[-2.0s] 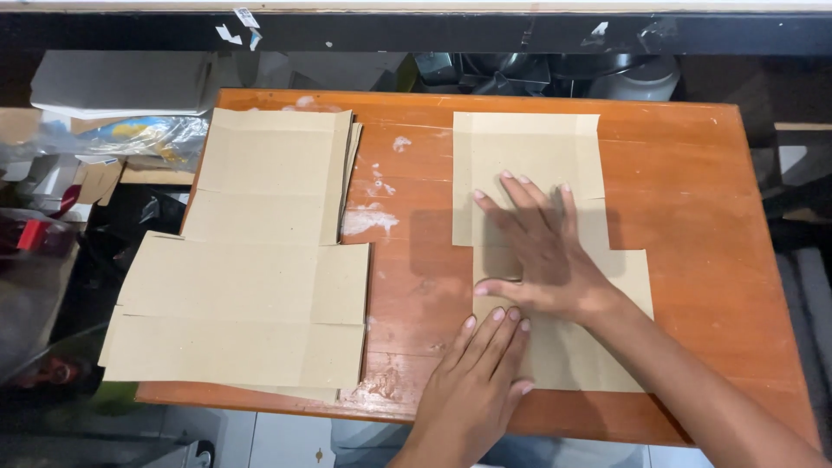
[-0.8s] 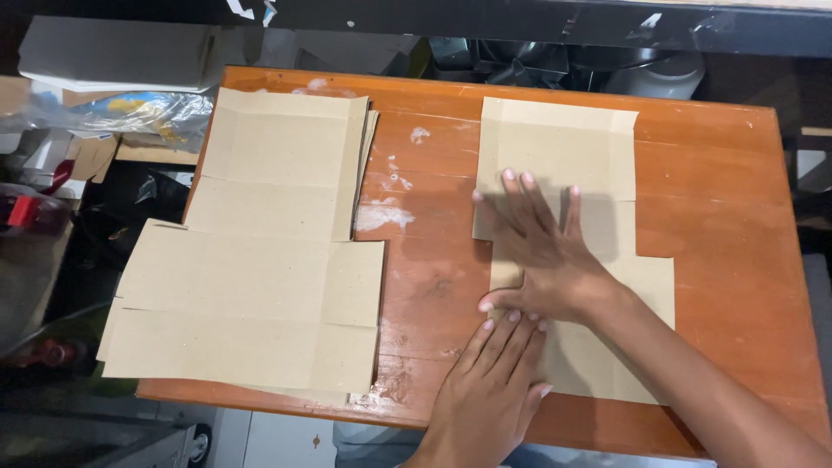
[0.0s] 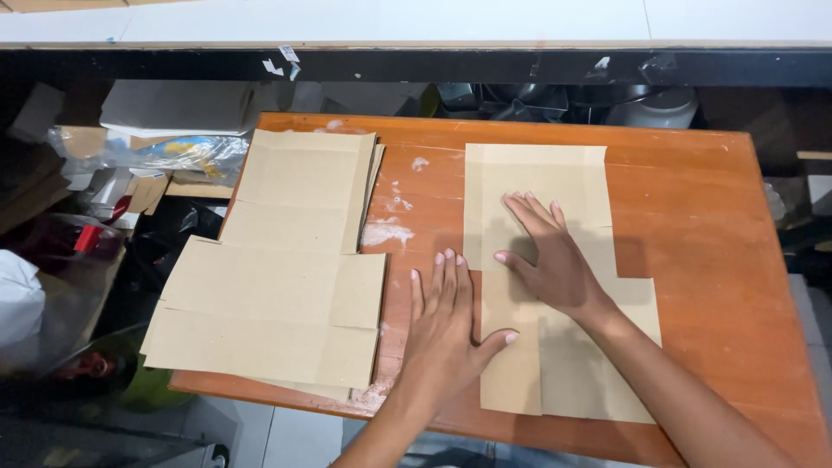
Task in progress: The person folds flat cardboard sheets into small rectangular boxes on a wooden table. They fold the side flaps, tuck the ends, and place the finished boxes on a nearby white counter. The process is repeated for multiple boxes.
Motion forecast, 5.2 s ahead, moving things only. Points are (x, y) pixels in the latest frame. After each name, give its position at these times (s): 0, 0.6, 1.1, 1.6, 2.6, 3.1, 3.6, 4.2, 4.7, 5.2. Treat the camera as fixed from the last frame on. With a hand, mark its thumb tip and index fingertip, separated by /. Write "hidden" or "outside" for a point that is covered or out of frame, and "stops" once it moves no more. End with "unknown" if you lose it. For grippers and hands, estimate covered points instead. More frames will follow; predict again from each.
brown cardboard box blank: (553, 283) (551, 281) (551, 274) (553, 283) (553, 318) (555, 315) (554, 315) (556, 315) (548, 306) (549, 303)
left hand: (517, 332)/(462, 259) (527, 328)/(502, 270) (525, 328)/(501, 271) (523, 328)/(488, 263) (533, 316)/(503, 258) (539, 322)/(504, 255) (539, 322)/(505, 257) (539, 323)/(508, 257) (487, 236)/(452, 195) (504, 238)/(477, 198)
right hand: (496, 250)/(504, 198) (477, 236)/(507, 167) (477, 242)/(491, 167) (494, 216)/(497, 175) (472, 231)/(489, 171) (467, 228)/(486, 139) (458, 198)/(491, 113) (465, 191)/(493, 108) (536, 135)/(531, 118) (478, 188)/(483, 143)

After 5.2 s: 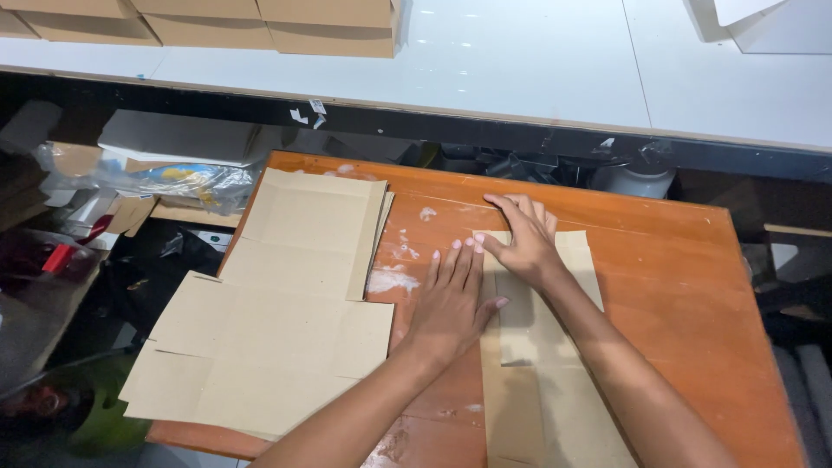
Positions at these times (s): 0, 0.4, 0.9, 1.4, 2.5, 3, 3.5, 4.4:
left hand: (506, 295)/(479, 252) (502, 307)/(485, 261) (503, 307)/(483, 264) (502, 309)/(483, 263) (505, 303)/(488, 258) (509, 304)/(490, 259) (509, 304)/(490, 258) (513, 304)/(510, 258)
right hand: (478, 241)/(485, 199) (472, 235)/(481, 192) (472, 241)/(481, 189) (488, 223)/(501, 195) (550, 251)/(555, 208) (571, 227)/(579, 206) (570, 275)/(563, 262) (555, 292)/(584, 238)

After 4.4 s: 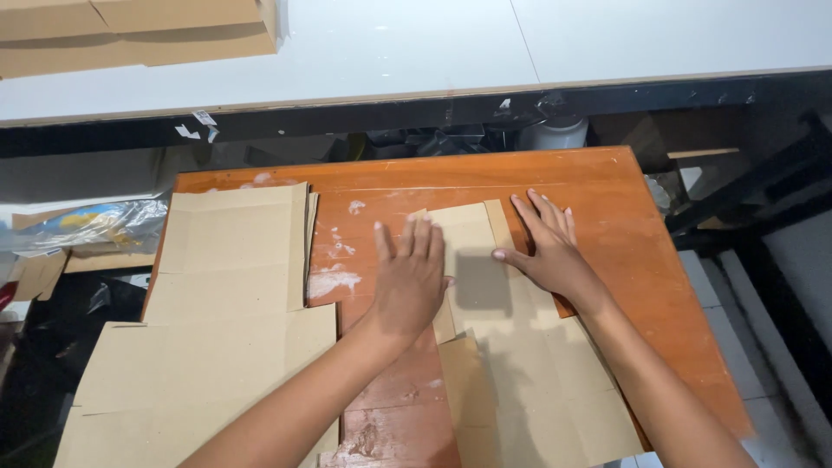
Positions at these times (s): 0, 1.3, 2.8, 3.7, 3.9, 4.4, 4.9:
brown cardboard box blank: (504, 331) (500, 330) (500, 341) (497, 341) (490, 335) stops
left hand: (457, 274)/(446, 231) (496, 240)/(494, 208) (516, 284)/(515, 262) (510, 282)/(520, 257) (505, 277)/(520, 251) (524, 339)/(546, 264) (525, 341)/(543, 264)
right hand: (493, 254)/(509, 197) (508, 292)/(538, 215) (517, 308)/(547, 234) (579, 349)/(597, 304) (573, 361)/(550, 344) (545, 372)/(535, 369) (537, 360)/(560, 325)

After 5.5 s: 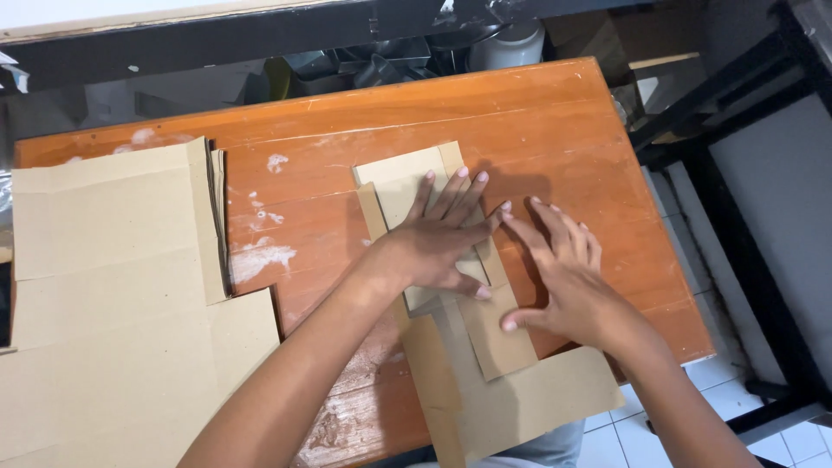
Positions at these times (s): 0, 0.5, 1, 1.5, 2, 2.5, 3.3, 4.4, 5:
brown cardboard box blank: (455, 299) (456, 300) (448, 277) (435, 275) (435, 263) (431, 261) (438, 276) (427, 283) (424, 275)
left hand: (492, 301)/(508, 210) (492, 304)/(511, 206) (465, 254)/(492, 209) (460, 276)/(498, 233) (493, 389)/(499, 370) (500, 397)/(499, 363) (538, 455)/(530, 386) (434, 434)/(394, 349) (403, 346)/(367, 295)
right hand: (499, 326)/(505, 219) (491, 287)/(529, 182) (565, 336)/(590, 267) (498, 425)/(495, 359) (527, 341)/(528, 290) (520, 369)/(533, 269) (519, 398)/(541, 271) (514, 365)/(521, 316) (506, 306)/(496, 270)

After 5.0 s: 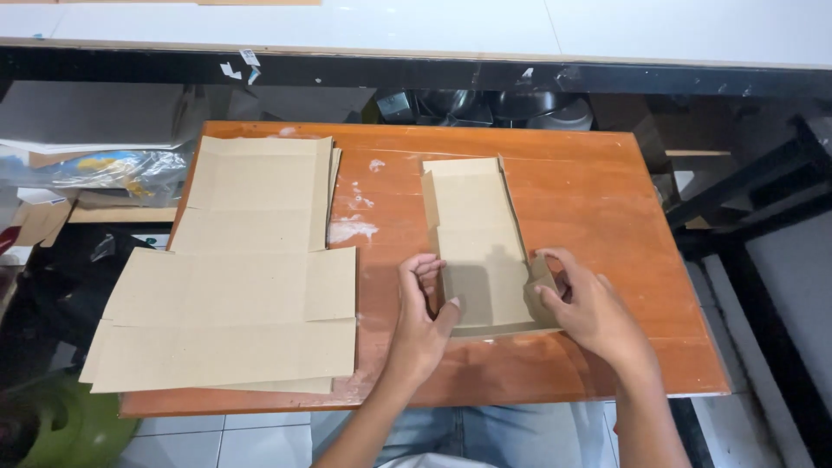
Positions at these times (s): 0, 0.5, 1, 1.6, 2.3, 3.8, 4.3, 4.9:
brown cardboard box blank: (481, 254) (488, 252) (484, 252) (484, 237) (502, 281) (509, 299) (493, 309) (500, 305)
left hand: (456, 303)/(434, 259) (454, 300)/(421, 231) (447, 309)/(398, 229) (455, 293)/(420, 233) (445, 259)/(445, 239) (455, 287)/(446, 261) (449, 287)/(435, 269) (463, 296)/(453, 264)
right hand: (543, 292)/(538, 266) (554, 303)/(527, 265) (528, 320)/(535, 248) (530, 263)/(528, 241) (549, 265)/(537, 234) (537, 273)/(530, 250) (539, 376)/(554, 297) (565, 336)/(557, 321)

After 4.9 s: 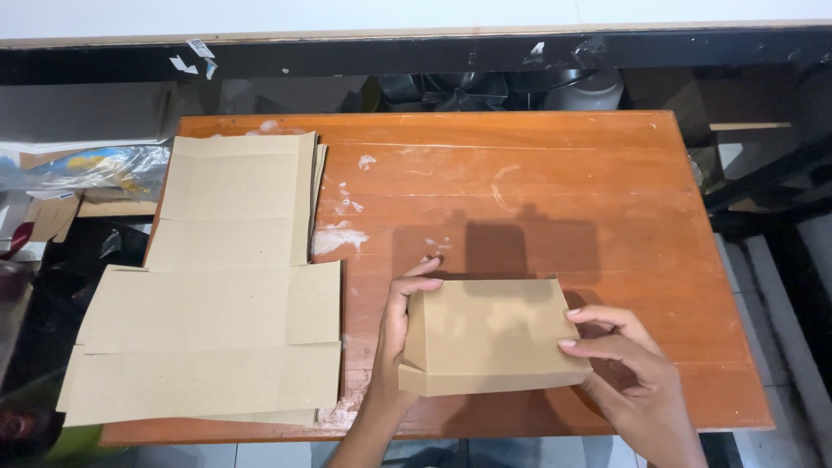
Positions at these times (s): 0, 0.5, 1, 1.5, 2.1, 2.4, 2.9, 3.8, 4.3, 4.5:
brown cardboard box blank: (494, 334) (489, 335) (491, 327) (487, 318) (484, 318) (488, 314) (487, 310) (484, 300) (484, 303) (486, 309)
left hand: (447, 330)/(439, 287) (443, 324)/(442, 284) (407, 340)/(399, 310) (408, 354)/(401, 305) (406, 344)/(405, 315) (408, 355)/(413, 316) (423, 354)/(414, 320) (437, 362)/(446, 242) (445, 377)/(439, 238) (442, 395)/(440, 235)
right hand: (571, 367)/(562, 351) (573, 370)/(564, 356) (566, 351)/(572, 342) (560, 350)/(567, 337) (556, 350)/(566, 337) (555, 347)/(563, 337) (550, 345)/(548, 336) (529, 359)/(543, 244) (523, 379)/(535, 242) (545, 397)/(580, 222)

